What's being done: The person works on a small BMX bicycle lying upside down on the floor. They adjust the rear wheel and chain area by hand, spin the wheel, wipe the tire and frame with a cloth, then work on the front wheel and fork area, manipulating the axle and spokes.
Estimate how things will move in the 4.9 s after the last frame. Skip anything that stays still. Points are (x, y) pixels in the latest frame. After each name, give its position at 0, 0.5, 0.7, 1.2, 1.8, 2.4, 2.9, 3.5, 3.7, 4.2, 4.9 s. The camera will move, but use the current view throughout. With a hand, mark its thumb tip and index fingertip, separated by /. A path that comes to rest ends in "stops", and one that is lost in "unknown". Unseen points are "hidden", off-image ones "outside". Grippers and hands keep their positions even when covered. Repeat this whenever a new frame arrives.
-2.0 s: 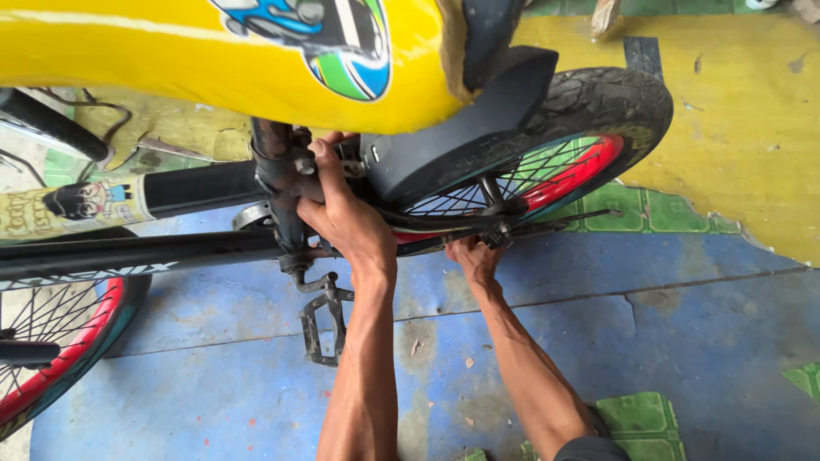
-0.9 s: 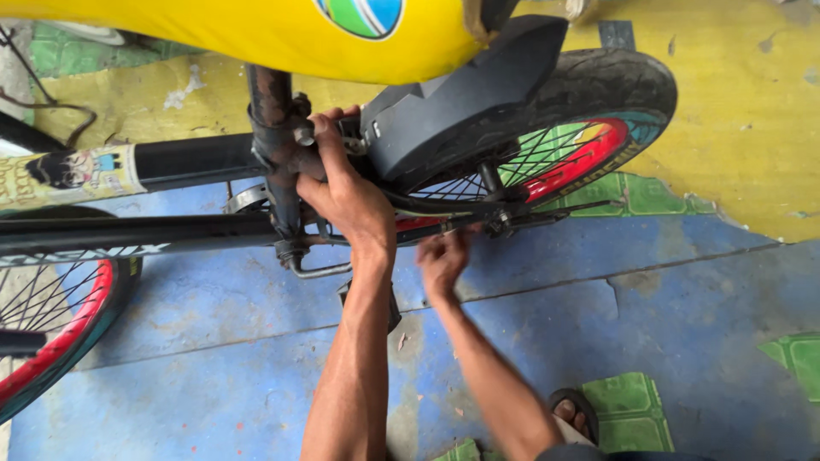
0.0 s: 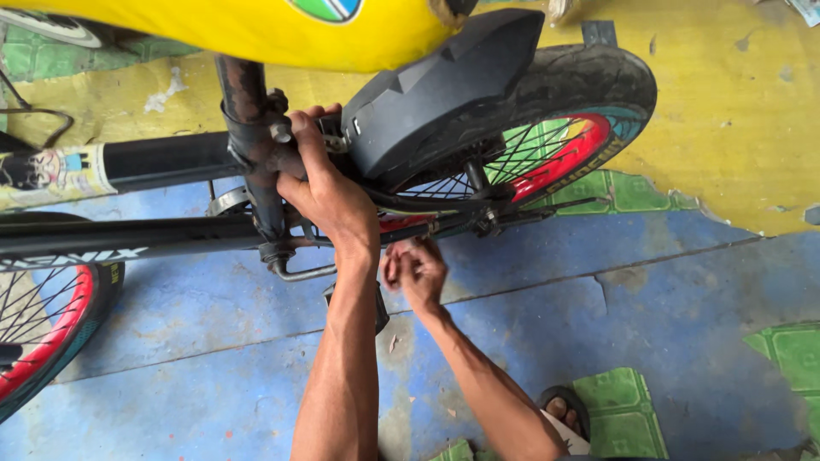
black BMX bicycle with yellow seat: (256, 169) (257, 175) (252, 177) (268, 178) (267, 164) (268, 167) (266, 164) (268, 170) (274, 174) (267, 163) (277, 160)
pink cloth: (400, 260) (451, 234) (432, 244) (447, 246) (415, 258) (439, 249) (475, 235) (456, 238) (443, 241) (428, 244) (406, 254)
left hand: (293, 121)/(315, 115) (299, 127)/(326, 116) (292, 130)/(320, 118) (307, 133)/(332, 124) (303, 124)/(329, 115) (306, 121)/(332, 114) (303, 118)/(330, 112) (310, 122)/(335, 115) (313, 126)/(339, 116) (307, 113)/(334, 108) (317, 111)/(341, 101)
right hand: (407, 243)/(399, 253) (443, 198)/(442, 209) (426, 210)/(423, 218) (452, 230)/(454, 232) (418, 238)/(418, 252) (433, 233)/(433, 236) (473, 212)/(479, 216) (448, 218)/(448, 219) (431, 220)/(432, 220) (430, 226)/(430, 229) (409, 242)/(406, 247)

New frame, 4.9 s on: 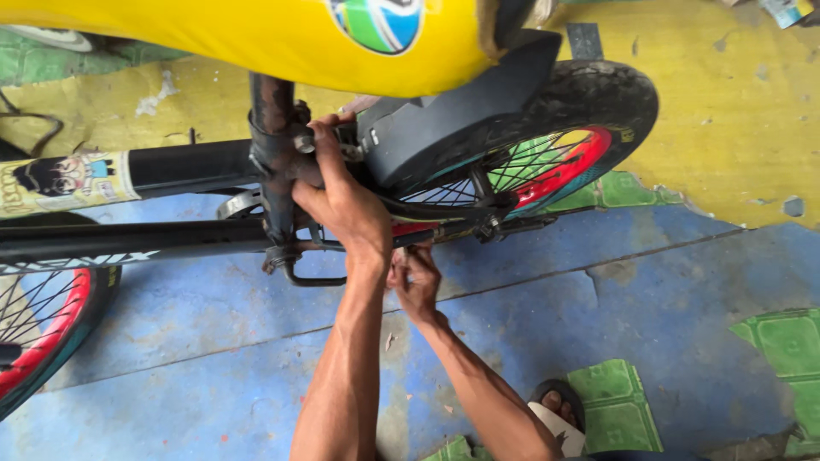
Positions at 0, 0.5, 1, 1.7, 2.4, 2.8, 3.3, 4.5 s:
black BMX bicycle with yellow seat: (275, 177) (266, 180) (265, 179) (259, 187) (269, 192) (268, 185) (278, 179) (290, 184)
pink cloth: (402, 264) (464, 246) (563, 239) (517, 255) (477, 255) (527, 270) (522, 215) (461, 263)
left hand: (315, 128)/(338, 118) (308, 134)/(332, 125) (302, 135)/(329, 129) (295, 141)/(327, 136) (311, 149)/(335, 141) (308, 141)/(335, 135) (319, 138)/(346, 136) (338, 139)/(361, 137)
right hand: (404, 252)/(402, 258) (462, 226)/(471, 227) (573, 231)/(567, 225) (540, 238)/(522, 239) (469, 232)/(490, 218) (530, 273)/(537, 258) (527, 214)/(519, 211) (453, 272)/(456, 265)

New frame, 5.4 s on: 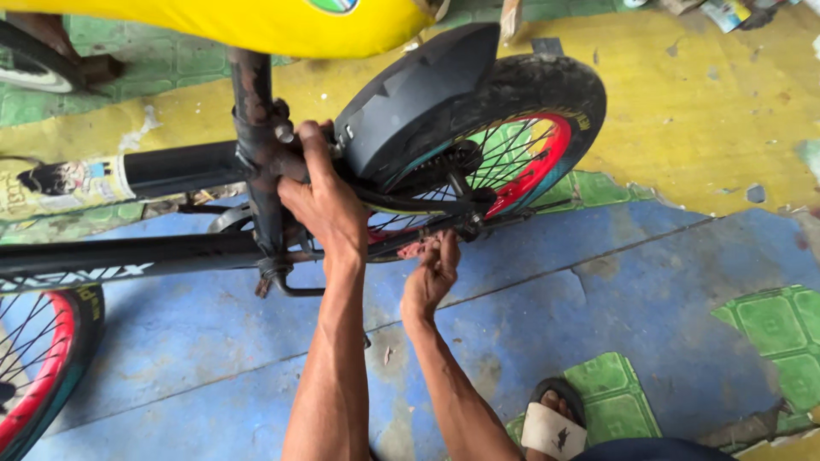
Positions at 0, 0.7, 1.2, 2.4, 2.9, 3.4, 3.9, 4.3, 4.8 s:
black BMX bicycle with yellow seat: (260, 173) (275, 182) (286, 168) (147, 110) outside outside outside outside outside
pink cloth: (423, 248) (408, 249) (274, 246) outside outside outside outside outside outside
left hand: (304, 127)/(321, 125) (326, 126)/(324, 124) (352, 104)/(351, 116) (271, 139)/(292, 133) unknown
right hand: (433, 236)/(450, 215) (372, 251)/(371, 241) (283, 259)/(270, 253) outside outside outside outside outside outside

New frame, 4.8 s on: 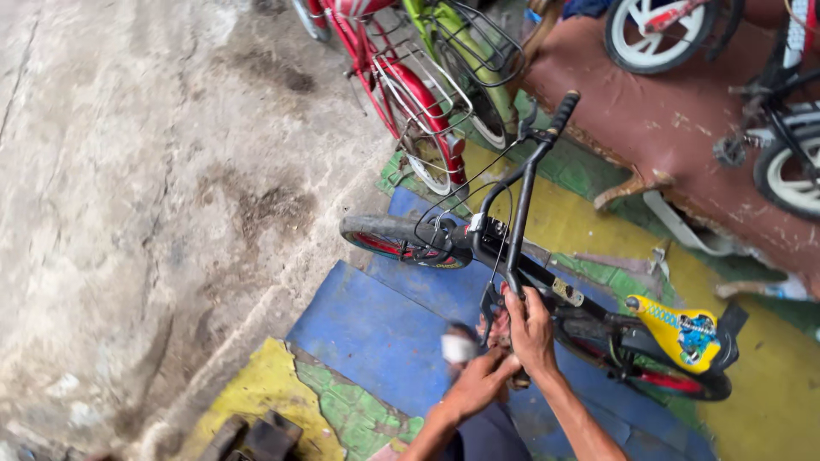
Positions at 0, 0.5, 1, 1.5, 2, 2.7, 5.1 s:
black BMX bicycle with yellow seat: (553, 292) (545, 274) (548, 261) (552, 266) (544, 269) (489, 244) hidden
pink cloth: (500, 320) (520, 342) (513, 350) (544, 340) (591, 310) (450, 262) (406, 259)
left hand: (520, 365)/(515, 371) (426, 267)/(428, 266) (426, 217)/(441, 211) (464, 247)/(497, 246) (480, 248)/(484, 248) (507, 238)/(518, 235) unknown
right hand: (510, 294)/(508, 291) (525, 328)/(520, 316) (515, 335)/(516, 330) (539, 321)/(550, 338) (605, 321)/(585, 329) (457, 258)/(472, 253) (414, 250)/(417, 253)

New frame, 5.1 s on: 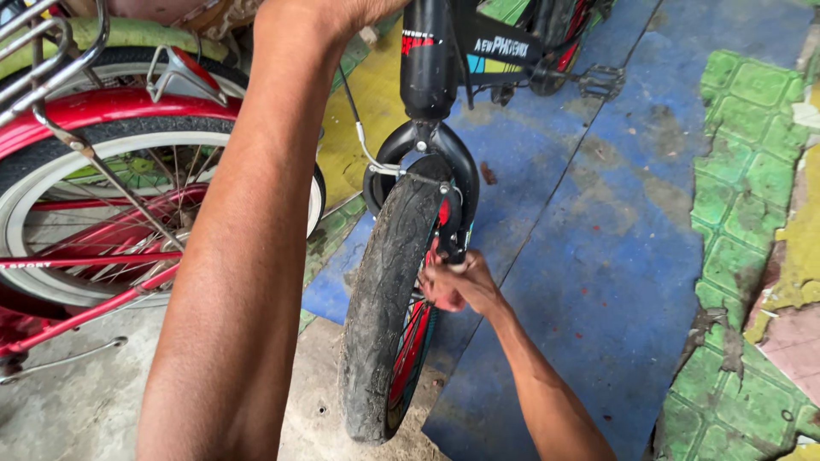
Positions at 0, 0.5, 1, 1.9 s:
black BMX bicycle with yellow seat: hidden hidden (468, 53) (511, 44)
pink cloth: (442, 282) (481, 217) (496, 228) (688, 24)
right hand: (426, 264)/(431, 261) (512, 157)/(467, 156) (511, 202)/(499, 175) outside

